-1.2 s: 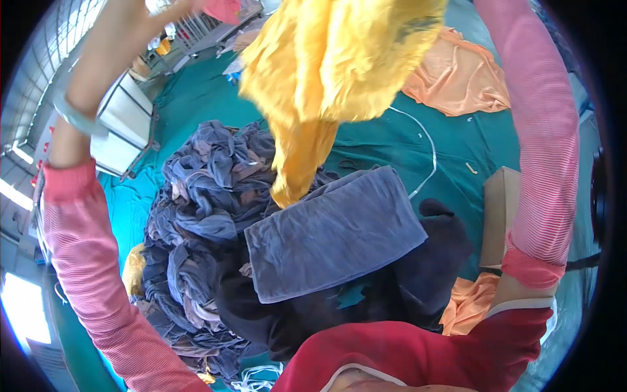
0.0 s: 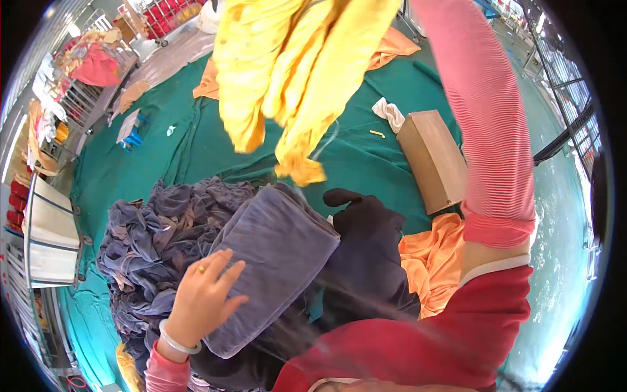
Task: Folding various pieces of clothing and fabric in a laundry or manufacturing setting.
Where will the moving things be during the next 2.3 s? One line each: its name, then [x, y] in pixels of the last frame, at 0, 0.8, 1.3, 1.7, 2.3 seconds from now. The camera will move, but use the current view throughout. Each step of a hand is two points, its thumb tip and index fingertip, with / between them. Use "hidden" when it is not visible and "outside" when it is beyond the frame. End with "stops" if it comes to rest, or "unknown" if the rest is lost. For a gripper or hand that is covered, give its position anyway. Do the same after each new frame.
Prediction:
large yellow cloth: [299, 64] [332, 85] [304, 98] [322, 126] [322, 126]
left hand: [240, 295]/[238, 262] [279, 290]/[266, 251] [277, 306]/[260, 276] [276, 307]/[256, 280] [275, 305]/[257, 274]

